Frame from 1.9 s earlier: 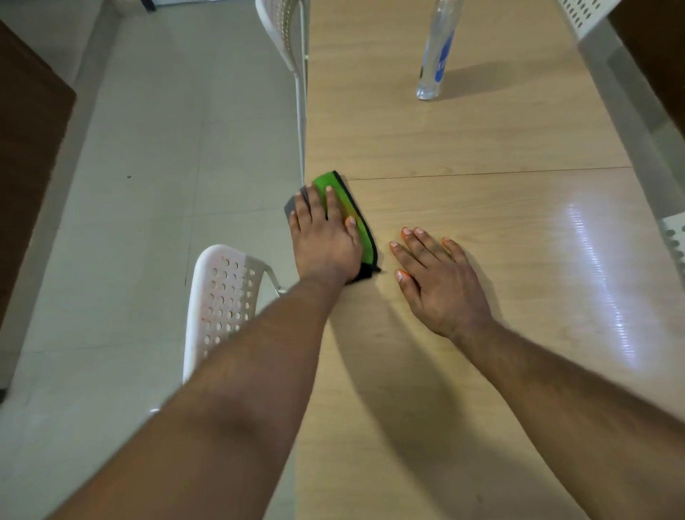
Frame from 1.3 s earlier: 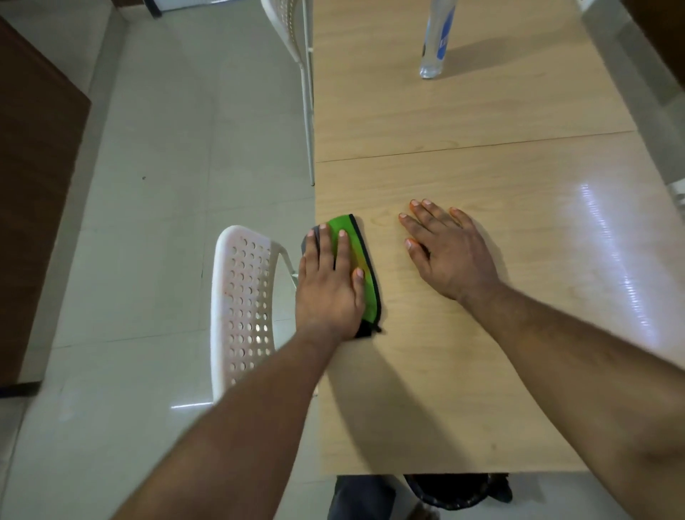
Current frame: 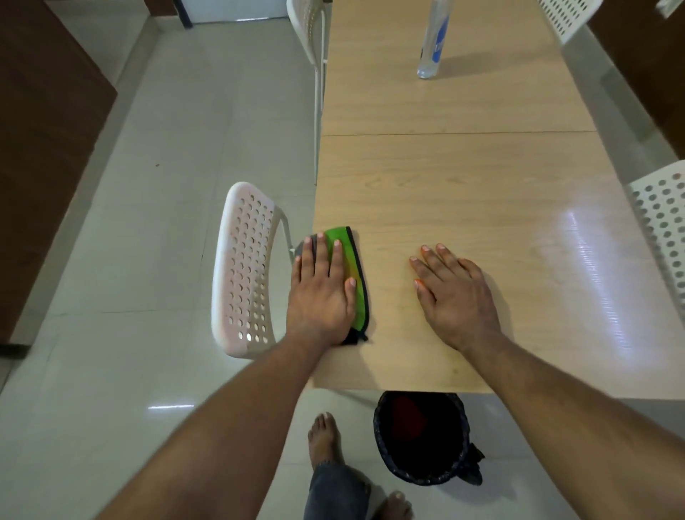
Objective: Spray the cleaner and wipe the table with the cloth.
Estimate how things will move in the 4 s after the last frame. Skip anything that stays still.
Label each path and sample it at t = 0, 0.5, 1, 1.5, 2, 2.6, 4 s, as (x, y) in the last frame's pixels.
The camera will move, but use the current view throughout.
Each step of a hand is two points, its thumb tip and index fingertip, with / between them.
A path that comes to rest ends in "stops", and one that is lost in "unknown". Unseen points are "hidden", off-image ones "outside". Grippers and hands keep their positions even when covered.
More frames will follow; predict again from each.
green and grey cloth: (340, 281) (351, 332) (362, 211) (376, 267) (464, 231) (409, 338) (482, 315)
left hand: (348, 276)/(332, 241) (364, 332)/(344, 291) (374, 206)/(357, 180) (387, 266)/(382, 230) (484, 232)/(472, 200) (424, 339)/(388, 310) (497, 321)/(482, 280)
right hand: (420, 281)/(417, 260) (421, 282)/(418, 261) (432, 274)/(438, 249) (482, 272)/(470, 251) (507, 262)/(510, 240) (508, 263)/(513, 243) (572, 261)/(560, 239)

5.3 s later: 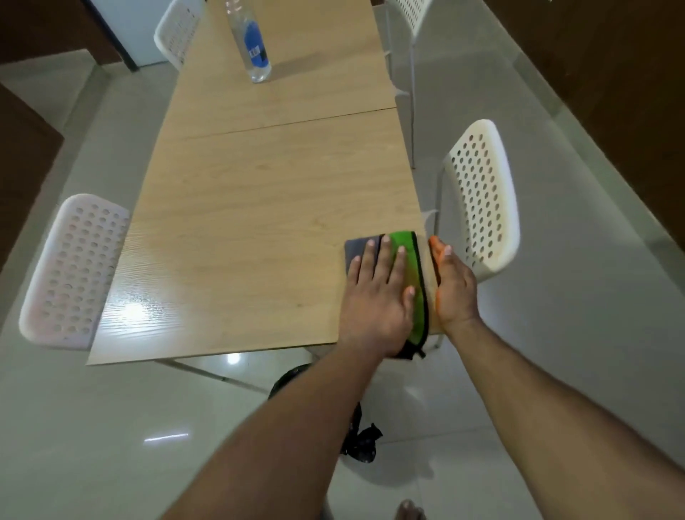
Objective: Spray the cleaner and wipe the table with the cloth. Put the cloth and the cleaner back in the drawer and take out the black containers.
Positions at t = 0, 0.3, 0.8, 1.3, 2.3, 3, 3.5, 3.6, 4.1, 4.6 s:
green and grey cloth: (394, 285) (349, 274) (432, 299) (461, 417) outside outside outside outside outside outside
left hand: (409, 286)/(397, 249) (362, 271)/(351, 236) (452, 304)/(440, 264) (467, 376)/(461, 349) outside outside outside outside outside outside
right hand: (442, 244)/(429, 240) (449, 265)/(430, 257) (487, 295)/(445, 288) (455, 399)/(448, 383) outside outside outside outside outside outside

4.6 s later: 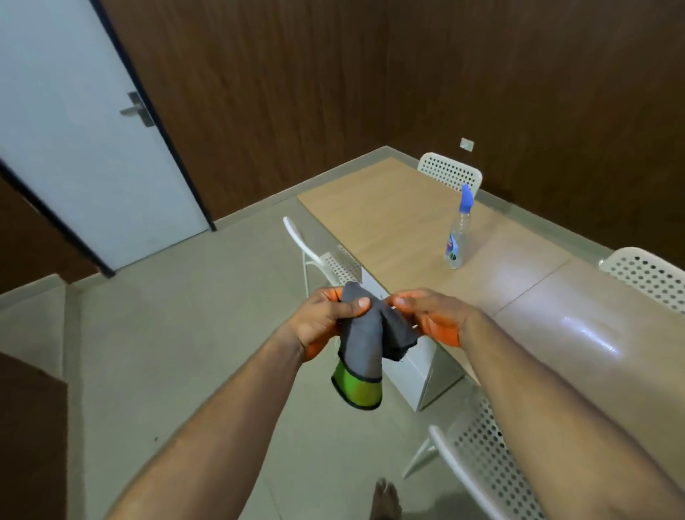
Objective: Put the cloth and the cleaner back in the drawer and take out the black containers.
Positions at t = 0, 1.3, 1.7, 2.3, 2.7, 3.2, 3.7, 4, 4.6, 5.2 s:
green and grey cloth: (367, 341) (391, 249) (399, 252) (401, 256) (404, 253) (398, 266) (414, 296) (405, 317) (392, 346) (398, 339)
white drawer with metal handle: hidden (364, 261) (364, 261) hidden hidden hidden hidden hidden (391, 313) (385, 315)
left hand: (370, 306)/(373, 306) (366, 228)/(370, 224) (381, 217)/(388, 219) (392, 205)/(401, 226) (385, 237)/(397, 232) (395, 229)/(390, 235) (411, 262)/(418, 259) (397, 296)/(410, 288) (373, 314)/(393, 310) (363, 319)/(378, 320)
right hand: (388, 301)/(378, 308) (393, 243)/(400, 236) (414, 233)/(416, 236) (397, 231)/(402, 235) (406, 246)/(411, 231) (412, 267)/(396, 243) (410, 277)/(422, 279) (406, 295)/(415, 298) (390, 328)/(403, 328) (398, 320)/(408, 319)

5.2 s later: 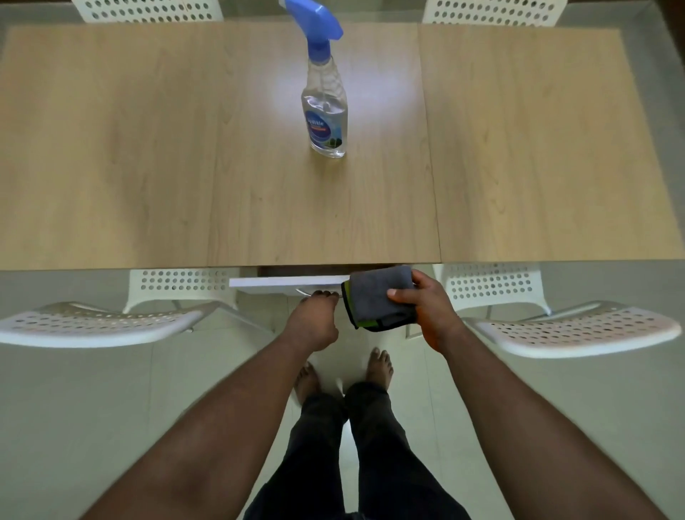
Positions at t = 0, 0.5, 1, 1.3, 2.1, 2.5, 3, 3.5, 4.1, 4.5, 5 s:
green and grey cloth: (379, 297) (363, 300) (354, 320) (348, 321) (360, 320) (370, 323) stops
clear spray bottle with blue nozzle: (323, 91) (323, 91) (323, 91) (323, 91) (323, 91) (323, 91) (324, 88) (339, 187) (321, 342) (303, 357) (292, 314)
white drawer with metal handle: (326, 283) (328, 327) (325, 340) (326, 337) (326, 337) (326, 337) (326, 337) (326, 337) (325, 327) (330, 345) (325, 346)
left hand: (328, 326)/(335, 302) (340, 337)/(321, 302) (339, 352)/(305, 295) (338, 350)/(308, 282) (342, 321)/(329, 278) (322, 246)/(302, 184) (320, 243)/(296, 176) (314, 256)/(291, 215) (291, 356)/(260, 319) (294, 376)/(256, 319) (292, 375)/(254, 312)
right hand: (389, 296)/(389, 278) (370, 296)/(373, 288) (362, 321)/(373, 311) (353, 324)/(349, 295) (358, 304)/(351, 287) (341, 182)/(354, 166) (315, 130)/(330, 115) (321, 229)/(338, 214) (312, 381)/(323, 358) (299, 370)/(310, 363) (288, 315)/(302, 313)

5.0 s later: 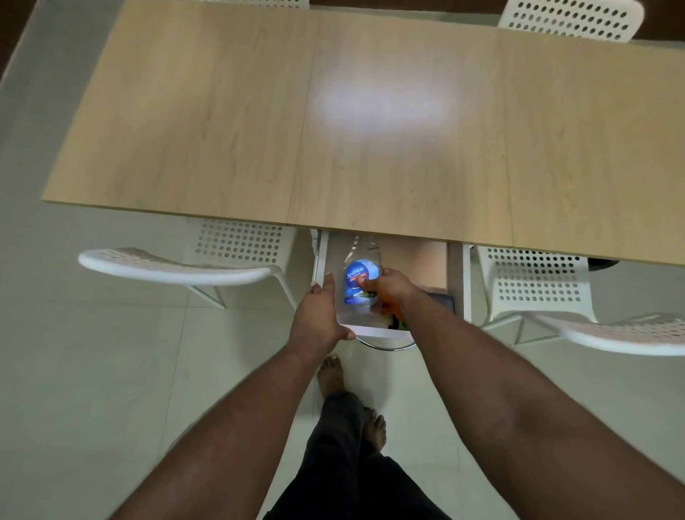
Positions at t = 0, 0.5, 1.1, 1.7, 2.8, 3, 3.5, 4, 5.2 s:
clear spray bottle with blue nozzle: (362, 278) (357, 278) (363, 241) hidden hidden hidden hidden hidden hidden
white drawer with metal handle: (385, 316) (386, 310) (393, 261) (390, 244) stops
white drawer with metal handle: hidden hidden hidden (386, 254) (383, 277) (381, 299) (379, 335) (381, 327) (369, 261)
black square container: hidden hidden hidden hidden (393, 270) (393, 270) (384, 318) (385, 307) (405, 284)
left hand: (358, 335)/(325, 271) (358, 329)/(330, 278) (361, 252)/(334, 269) (351, 262)/(354, 240) (363, 285)/(365, 270) (364, 300)/(360, 292) (362, 349)/(350, 325) (362, 332)/(342, 330) (347, 249)/(358, 256)
right hand: (355, 280)/(365, 282) (354, 294)/(367, 289) (433, 277)/(427, 274) (434, 253)/(434, 243) (385, 314)/(379, 296) (385, 333)/(379, 321) (394, 313)/(406, 308) (401, 314)/(403, 312) (422, 298)/(423, 303)

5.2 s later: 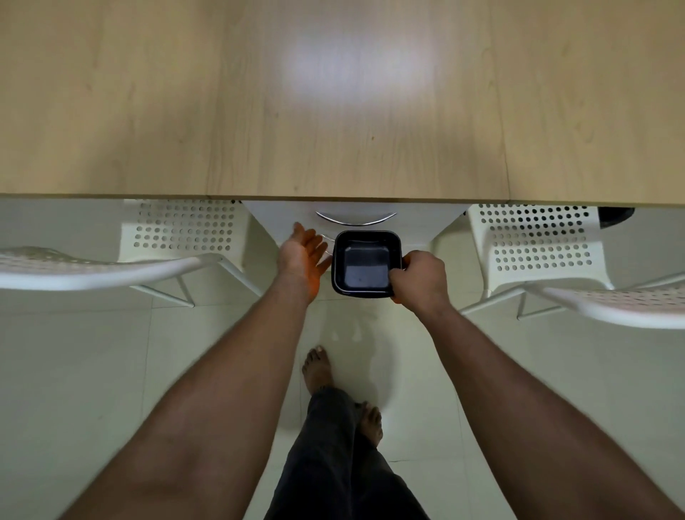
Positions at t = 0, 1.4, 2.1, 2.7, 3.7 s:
black square container: (366, 264) outside outside outside outside
black square container: hidden hidden (314, 22) (327, 18) (322, 5)
left hand: (300, 225)/(319, 233) (291, 41)/(301, 66) (267, 22)/(272, 32) (320, 62)/outside (316, 55)/outside
right hand: (399, 280)/(401, 285) (404, 52)/(403, 52) (438, 23)/(434, 24) (382, 27)/outside (409, 36)/outside

